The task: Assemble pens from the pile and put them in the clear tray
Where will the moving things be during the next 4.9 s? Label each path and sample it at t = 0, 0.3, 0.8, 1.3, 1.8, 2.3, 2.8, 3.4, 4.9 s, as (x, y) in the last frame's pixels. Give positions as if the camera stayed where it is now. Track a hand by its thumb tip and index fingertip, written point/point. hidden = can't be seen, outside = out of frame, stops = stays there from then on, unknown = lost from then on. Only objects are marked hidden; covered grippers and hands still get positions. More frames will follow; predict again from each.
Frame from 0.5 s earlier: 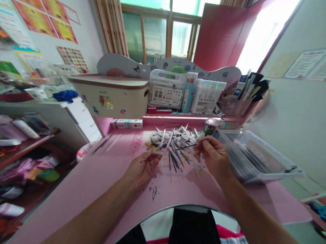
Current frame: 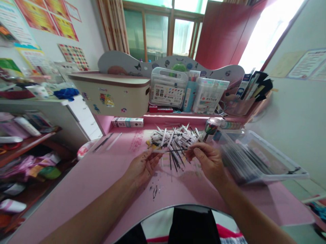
left hand: (152, 150)/(155, 147) (154, 151)/(156, 149) (152, 150)/(154, 148) (153, 150)/(155, 149) (157, 151)/(156, 148) (157, 151)/(157, 148) (159, 151)/(158, 149) (159, 153)/(158, 149) (161, 153)/(161, 150)
right hand: (195, 150)/(191, 148) (187, 156)/(180, 154) (188, 148)/(184, 148) (187, 150)/(185, 151) (179, 154)/(178, 151) (177, 157)/(176, 154) (178, 155)/(176, 154) (180, 153)/(181, 163) (180, 157)/(181, 161)

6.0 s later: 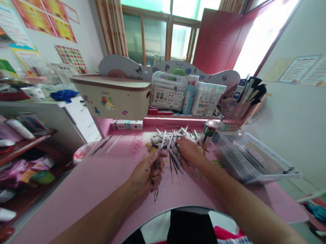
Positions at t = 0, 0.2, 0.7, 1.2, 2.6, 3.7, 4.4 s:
translucent white pen barrel: (158, 159) (158, 162) (168, 160) (170, 161) (249, 151) hidden hidden
left hand: (160, 152)/(164, 155) (163, 156)/(166, 157) (173, 162)/(174, 163) (173, 164)/(175, 166) (167, 158)/(163, 147) (165, 157)/(163, 150) (171, 160)/(170, 155)
right hand: (181, 145)/(177, 146) (182, 146)/(177, 146) (179, 149)/(176, 149) (174, 152)/(173, 157) (243, 140)/(246, 137) (193, 152)/(193, 153) (187, 158)/(187, 160)

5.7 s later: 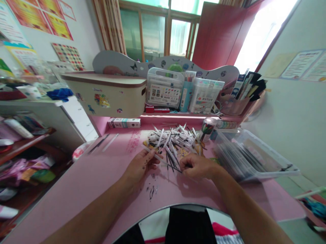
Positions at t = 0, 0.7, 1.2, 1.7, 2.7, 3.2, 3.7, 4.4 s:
left hand: (155, 151)/(158, 153) (147, 149)/(151, 147) (147, 149)/(149, 148) (147, 149)/(148, 148) (153, 151)/(155, 149) (154, 151)/(156, 149) stops
right hand: (188, 175)/(186, 175) (191, 145)/(188, 145) (181, 151)/(177, 148) (179, 148)/(175, 147) (171, 157)/(172, 153) (169, 155)/(170, 153) unknown

